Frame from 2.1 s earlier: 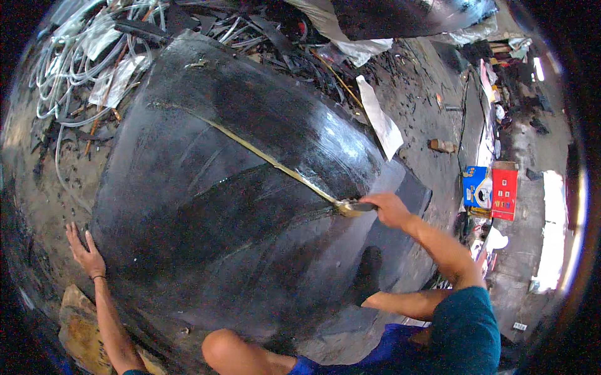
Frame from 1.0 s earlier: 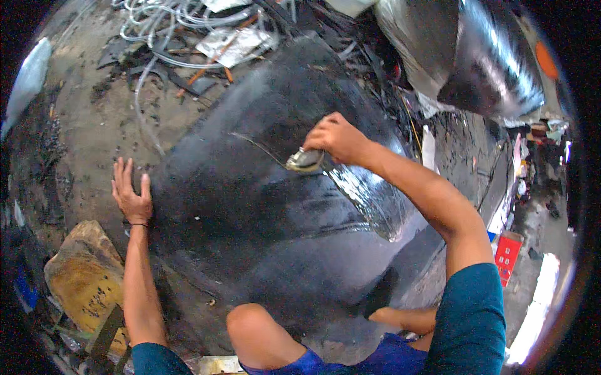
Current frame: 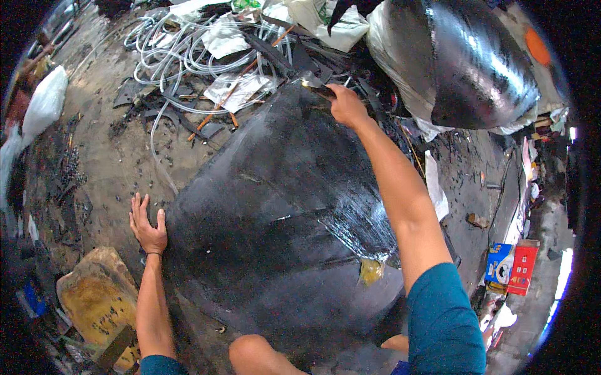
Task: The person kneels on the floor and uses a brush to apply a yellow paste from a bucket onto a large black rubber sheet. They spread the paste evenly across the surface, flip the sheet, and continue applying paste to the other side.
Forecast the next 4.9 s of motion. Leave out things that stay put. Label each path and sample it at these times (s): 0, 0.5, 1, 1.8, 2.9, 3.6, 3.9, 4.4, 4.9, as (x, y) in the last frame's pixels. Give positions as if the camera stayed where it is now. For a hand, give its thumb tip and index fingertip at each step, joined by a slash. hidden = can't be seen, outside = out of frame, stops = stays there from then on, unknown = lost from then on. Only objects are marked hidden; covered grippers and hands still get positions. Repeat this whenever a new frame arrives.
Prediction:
black flat paste spreader: (317, 86) (347, 112) (369, 251) (217, 142) (286, 214) (347, 242) (231, 230) (191, 296) (252, 277)
right hand: (331, 96)/(327, 84) (353, 117)/(353, 108) (371, 253)/(376, 251) (228, 149)/(231, 140) (302, 203)/(286, 208) (349, 244)/(353, 239) (232, 229)/(237, 221) (204, 287)/(195, 291) (261, 264)/(248, 271)

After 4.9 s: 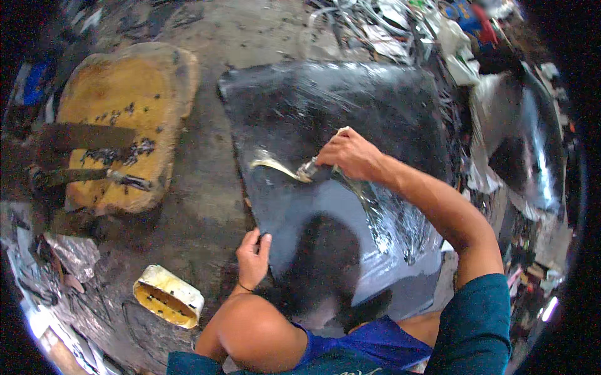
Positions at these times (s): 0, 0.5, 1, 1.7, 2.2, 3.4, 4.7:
black flat paste spreader: (316, 169) (404, 248) (417, 159) (364, 137) (396, 253) (325, 232) (274, 214)
left hand: (268, 237)/(265, 232) (253, 224)/(246, 218) (252, 213)/(245, 200) (251, 221)/(244, 207) (268, 248)/(249, 229) (281, 279)/(273, 266) (305, 310)/(296, 301)
right hand: (334, 162)/(317, 161) (410, 265)/(414, 248) (423, 162)/(429, 149) (388, 145)/(373, 137) (395, 259)/(401, 256) (349, 227)/(332, 224) (289, 216)/(280, 206)

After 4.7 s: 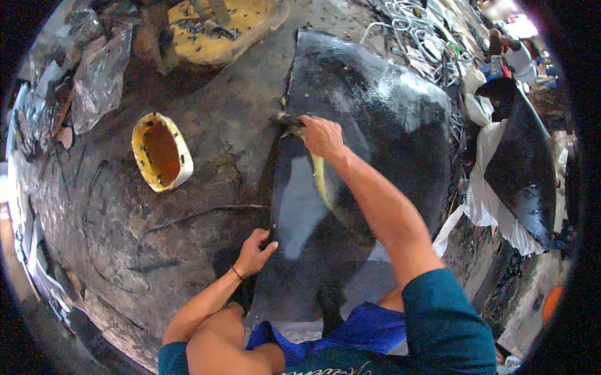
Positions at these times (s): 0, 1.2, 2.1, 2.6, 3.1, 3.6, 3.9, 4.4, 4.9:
black flat paste spreader: (292, 124) (377, 292) (384, 256) (284, 196) (310, 231) (387, 297) (393, 314) (382, 320) (392, 304)
left hand: (278, 244)/(271, 233) (232, 267)/(222, 268) (243, 274)/(240, 266) (268, 290)/(254, 291) (253, 311)/(248, 306) (247, 248)/(241, 243) (319, 252)/(320, 247) (337, 270)/(339, 267) (418, 247)/(424, 246)
right hand: (303, 129)/(299, 120) (387, 294)/(385, 288) (397, 261)/(392, 253) (302, 215)/(297, 204) (318, 240)/(304, 238) (390, 306)/(385, 298) (395, 325)/(399, 316) (386, 320)/(382, 324) (393, 306)/(392, 310)

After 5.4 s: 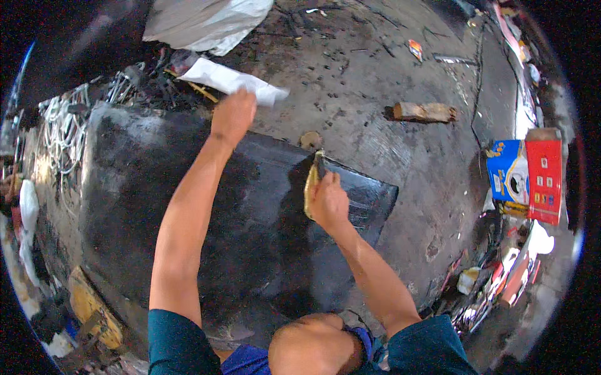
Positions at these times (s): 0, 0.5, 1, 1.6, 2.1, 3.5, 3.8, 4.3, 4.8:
black flat paste spreader: (317, 181) (211, 133) (348, 224) (219, 246) (392, 199) (248, 301) (354, 243) (359, 226) (323, 214)
white paper strip: (233, 82) (228, 38) (244, 50) stops
left hand: (253, 103)/(249, 98) (166, 98)/(168, 82) (195, 317)/(198, 306) (202, 333)/(199, 322) (201, 341)/(200, 327) (275, 355)/(272, 345) (274, 343)/(259, 337) (256, 334)/(259, 335) (214, 327)/(218, 329)
right hand: (314, 183)/(326, 177) (209, 146)/(214, 141) (368, 221)/(353, 214) (225, 241)/(223, 242) (407, 209)/(397, 192) (261, 306)/(255, 307) (369, 237)/(350, 240) (372, 239)/(373, 217) (322, 214)/(327, 201)

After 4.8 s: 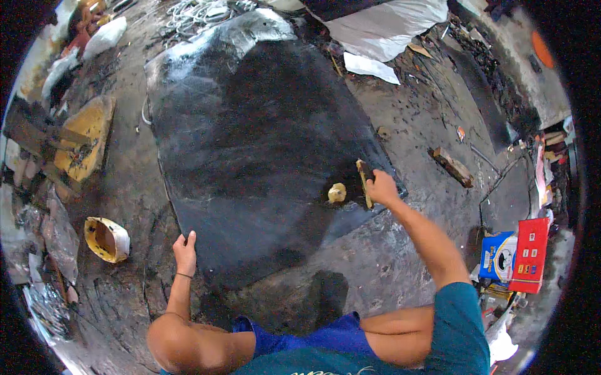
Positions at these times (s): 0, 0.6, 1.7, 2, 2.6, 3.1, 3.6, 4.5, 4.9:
black flat paste spreader: (365, 181) (176, 197) (384, 194) (372, 184) (225, 230) (193, 257) (225, 291) (241, 258) (258, 209)
left hand: (192, 236)/(193, 242) (219, 277)/(218, 270) (229, 314)/(228, 315) (236, 286)/(237, 287) (221, 309)/(223, 313) (194, 308)/(201, 311) (198, 295)/(205, 299) (199, 292)/(203, 292) (197, 290)/(200, 290)
right hand: (366, 178)/(372, 173) (194, 203)/(187, 202) (391, 193)/(389, 183) (372, 190)/(376, 183) (224, 234)/(231, 230) (214, 252)/(202, 248) (240, 289)/(232, 280) (257, 257)/(246, 251) (262, 213)/(263, 210)

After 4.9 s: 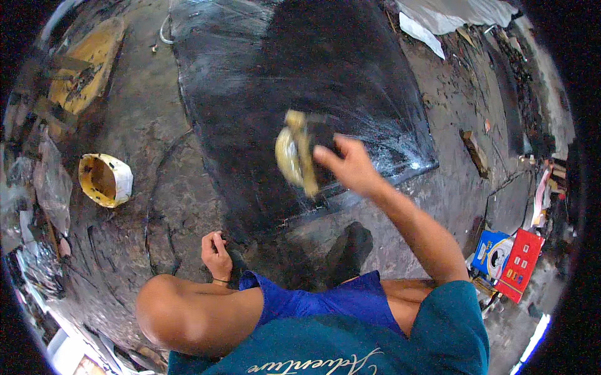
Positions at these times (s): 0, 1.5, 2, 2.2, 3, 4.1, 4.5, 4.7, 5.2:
black flat paste spreader: (311, 149) (332, 168) (359, 111) (207, 72) (78, 157) (108, 176) stops
large black rubber sheet: (296, 98) (296, 98) (296, 98) (296, 98) (296, 98) (296, 98) (296, 98) (319, 79) (311, 69)
left hand: (216, 235)/(219, 234) (210, 235)/(213, 238) (220, 230)/(221, 230) (229, 227)/(227, 227) (235, 230)/(235, 228) (222, 225)/(215, 217) (210, 203)/(209, 202) (221, 198)/(218, 198) (216, 220)/(215, 222)
right hand: (317, 154)/(315, 151) (357, 167)/(344, 159) (367, 117)/(357, 110) (210, 81)/(195, 72) (82, 161)/(85, 143) (409, 207)/(427, 206) (424, 176)/(433, 181) (428, 161)/(425, 166) (457, 138)/(453, 145)

